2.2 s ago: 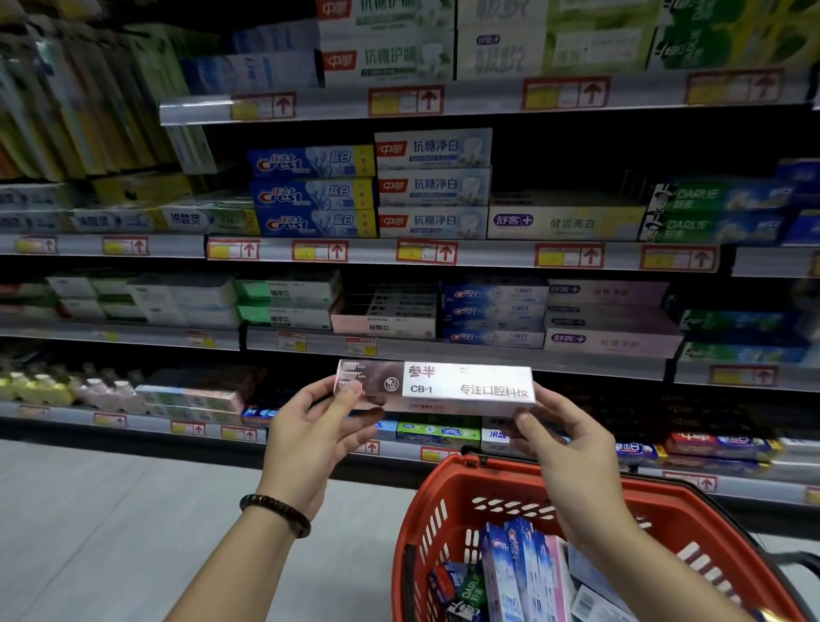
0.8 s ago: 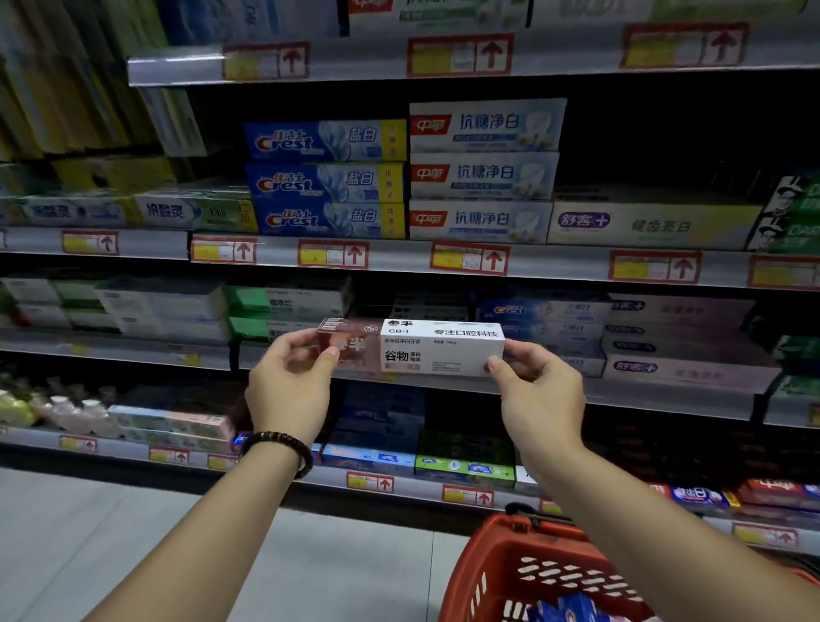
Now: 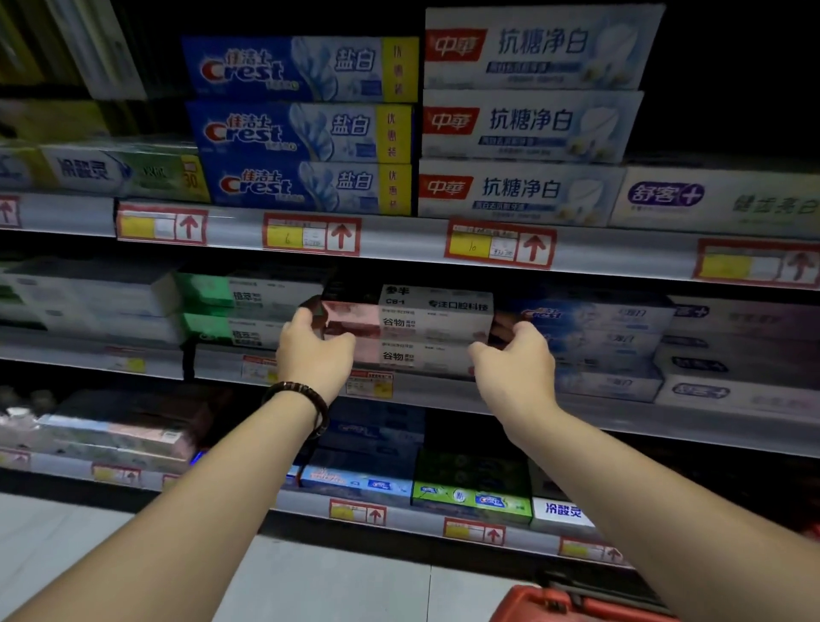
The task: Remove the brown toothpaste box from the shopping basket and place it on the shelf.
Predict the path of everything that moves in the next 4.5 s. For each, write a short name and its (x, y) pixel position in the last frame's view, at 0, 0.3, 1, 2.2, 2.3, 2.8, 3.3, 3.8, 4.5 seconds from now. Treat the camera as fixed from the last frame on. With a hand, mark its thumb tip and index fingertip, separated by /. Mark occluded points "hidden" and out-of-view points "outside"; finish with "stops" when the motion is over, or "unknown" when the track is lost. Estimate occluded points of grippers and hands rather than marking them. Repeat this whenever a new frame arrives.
left hand: (342, 332)/(329, 315) (354, 333)/(338, 323) (373, 329)/(361, 318) (487, 386)/(439, 341) (513, 404)/(462, 351) (713, 609)/(623, 498) outside outside outside
right hand: (481, 346)/(488, 342) (478, 335)/(491, 340) (474, 335)/(480, 337) (574, 432)/(582, 376) (606, 453)/(614, 395) outside outside outside outside

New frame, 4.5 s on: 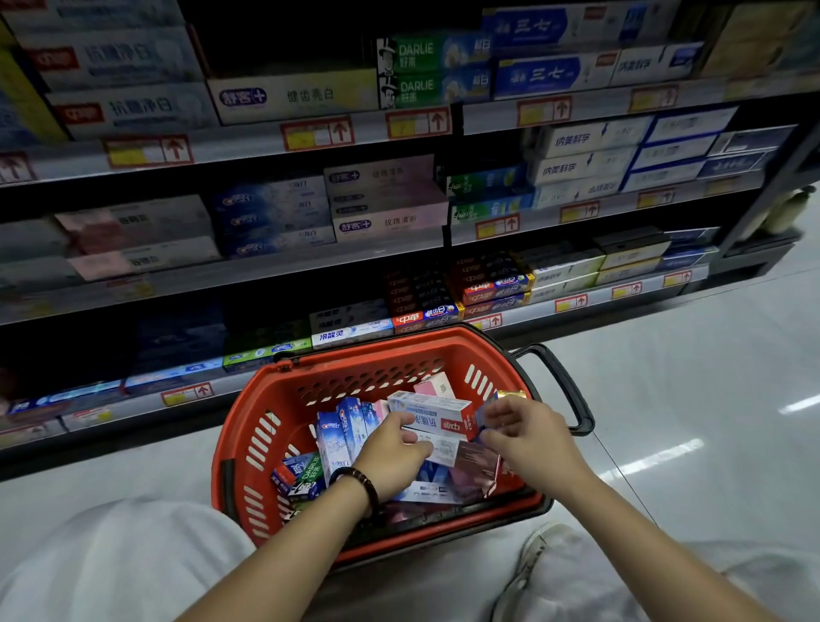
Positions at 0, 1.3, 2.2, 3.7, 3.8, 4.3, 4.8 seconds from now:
brown and white CB-1 toothpaste box: (451, 453) (447, 463) (418, 409) (396, 392) (392, 393) (394, 412) (362, 384)
white Zhonghua toothpaste box with red logo: (432, 415) (429, 421) (439, 444) stops
left hand: (429, 441)/(416, 417) (409, 437)/(401, 419) (412, 424)/(408, 440) (396, 422)/(408, 407) (388, 418)/(400, 397) (363, 443)/(385, 407) (290, 402)/(297, 381)
right hand: (484, 434)/(483, 418) (456, 455)/(471, 436) (477, 401)/(504, 403) (395, 435)/(411, 423) (406, 410)/(420, 408) (458, 346)/(451, 351) (439, 353)/(434, 360)

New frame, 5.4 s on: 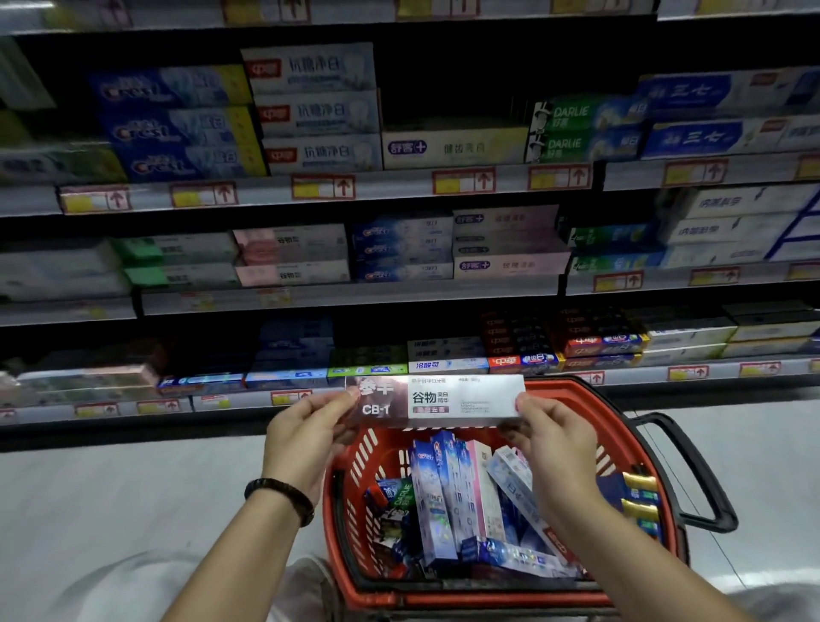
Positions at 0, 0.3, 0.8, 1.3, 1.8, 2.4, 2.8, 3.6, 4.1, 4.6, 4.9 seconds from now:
brown and white CB-1 toothpaste box: (436, 400) (418, 383) (342, 330) (305, 287) (293, 257) (289, 249) stops
left hand: (357, 393)/(354, 397) (333, 379)/(333, 391) (256, 324)/(255, 331) (236, 301)/(234, 289) (239, 265)/(218, 240) (239, 256)/(220, 241) (246, 259)/(236, 253) (249, 255)/(223, 244) (258, 259)/(235, 249) (290, 260)/(261, 249) (314, 271)/(291, 253)
right hand: (523, 402)/(514, 408) (498, 379)/(490, 386) (421, 322)/(416, 316) (367, 275)/(367, 269) (344, 259)/(342, 245) (338, 249)/(351, 234) (334, 254)/(338, 249) (337, 254)/(354, 239) (343, 260)/(351, 238) (362, 275)/(366, 254) (381, 296)/(384, 270)

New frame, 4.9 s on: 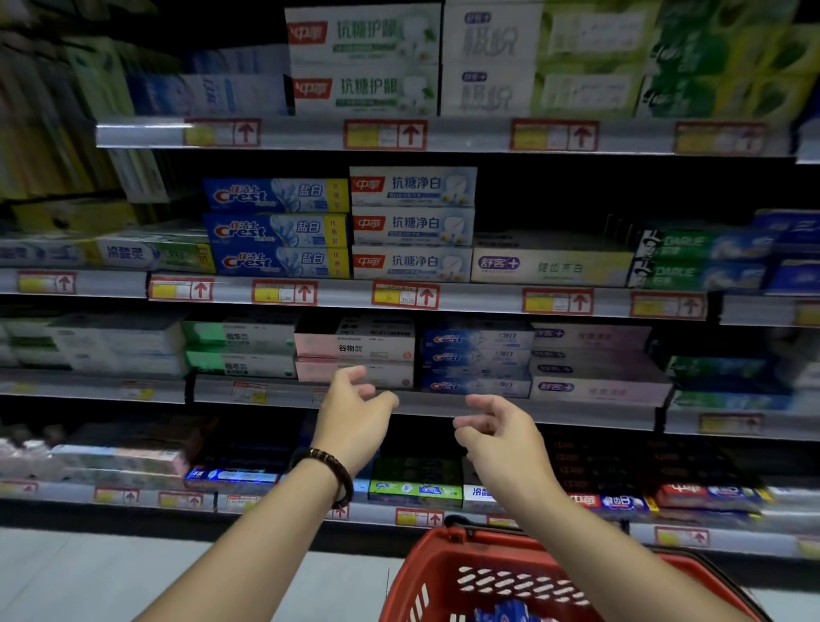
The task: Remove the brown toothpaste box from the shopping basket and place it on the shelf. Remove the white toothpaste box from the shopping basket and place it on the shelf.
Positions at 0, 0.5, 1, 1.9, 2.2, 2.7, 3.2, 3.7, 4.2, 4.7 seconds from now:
left hand: (391, 390)/(365, 365) (444, 432)/(414, 394) (522, 517)/(488, 466) outside/(573, 613) outside outside outside outside outside outside
right hand: (465, 429)/(468, 396) (520, 461)/(521, 419) (620, 549)/(619, 498) outside outside outside outside outside outside outside

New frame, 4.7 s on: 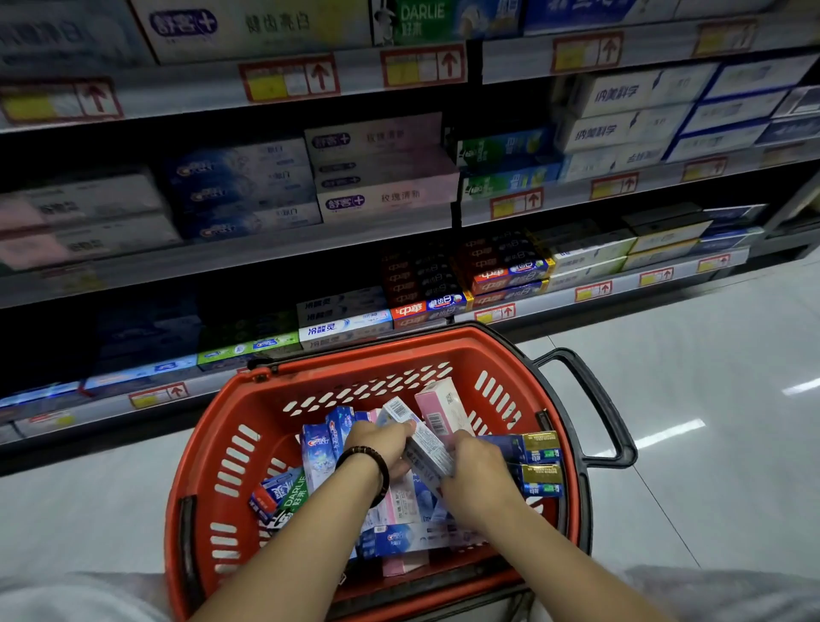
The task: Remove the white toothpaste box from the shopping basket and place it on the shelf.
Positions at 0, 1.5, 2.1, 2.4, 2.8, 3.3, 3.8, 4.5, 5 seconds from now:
white Zhonghua toothpaste box with red logo: (422, 444) (317, 337) (319, 315) (320, 306) (317, 327) (333, 340) (318, 319) (268, 303) (201, 254)
left hand: (416, 430)/(407, 435) (334, 390)/(343, 372) (334, 389)/(327, 343) (315, 383)/(317, 332) (288, 387)/(309, 342) (268, 388)/(292, 347) (221, 342)/(212, 326) (165, 337)/(165, 324) (115, 325)/(75, 282)
right hand: (447, 478)/(450, 446) (355, 370)/(350, 353) (341, 361)/(341, 339) (327, 362)/(336, 338) (347, 303)/(390, 263) (386, 288)/(393, 261) (385, 300)/(401, 286) (361, 316)/(370, 312) (313, 267)/(310, 243)

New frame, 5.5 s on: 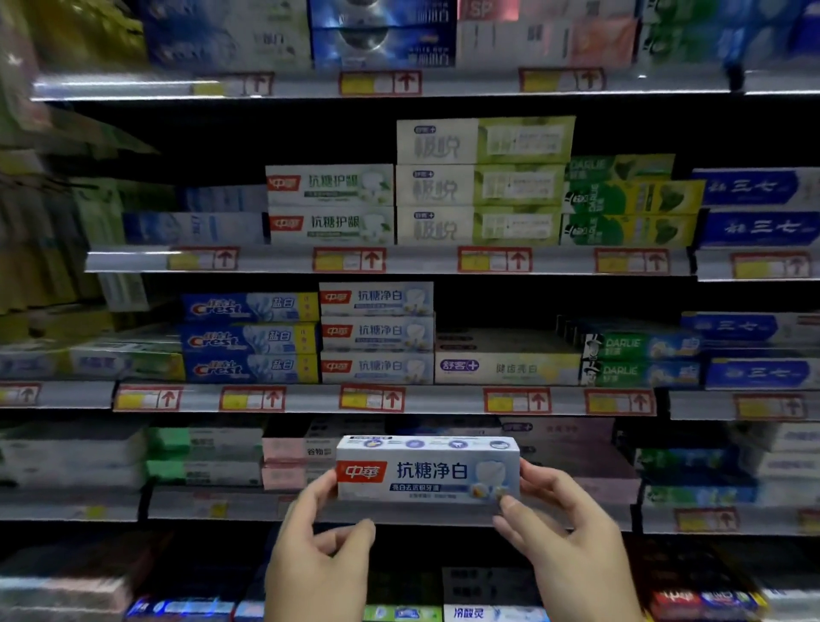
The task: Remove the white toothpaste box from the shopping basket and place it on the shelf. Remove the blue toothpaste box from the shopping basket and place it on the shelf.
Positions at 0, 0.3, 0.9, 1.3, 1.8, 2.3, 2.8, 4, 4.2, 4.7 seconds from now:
white Zhonghua toothpaste box with red logo: (428, 469) (400, 402) (377, 310) (379, 299) stops
left hand: (378, 521)/(343, 470) (354, 447)/(318, 398) (346, 343)/(320, 305) (353, 329)/(315, 297) (352, 328)/(317, 301) (360, 329)/(340, 313) (354, 329)/(326, 308) (390, 388)/(372, 360) (411, 414)/(391, 385) (477, 513)/(452, 468)
right hand: (501, 507)/(508, 476) (467, 428)/(477, 397) (424, 336)/(435, 296) (422, 326)/(447, 291) (423, 330)/(439, 294) (420, 330)/(425, 313) (425, 333)/(438, 307) (470, 375)/(471, 358) (487, 402)/(487, 381) (538, 520)/(533, 477)

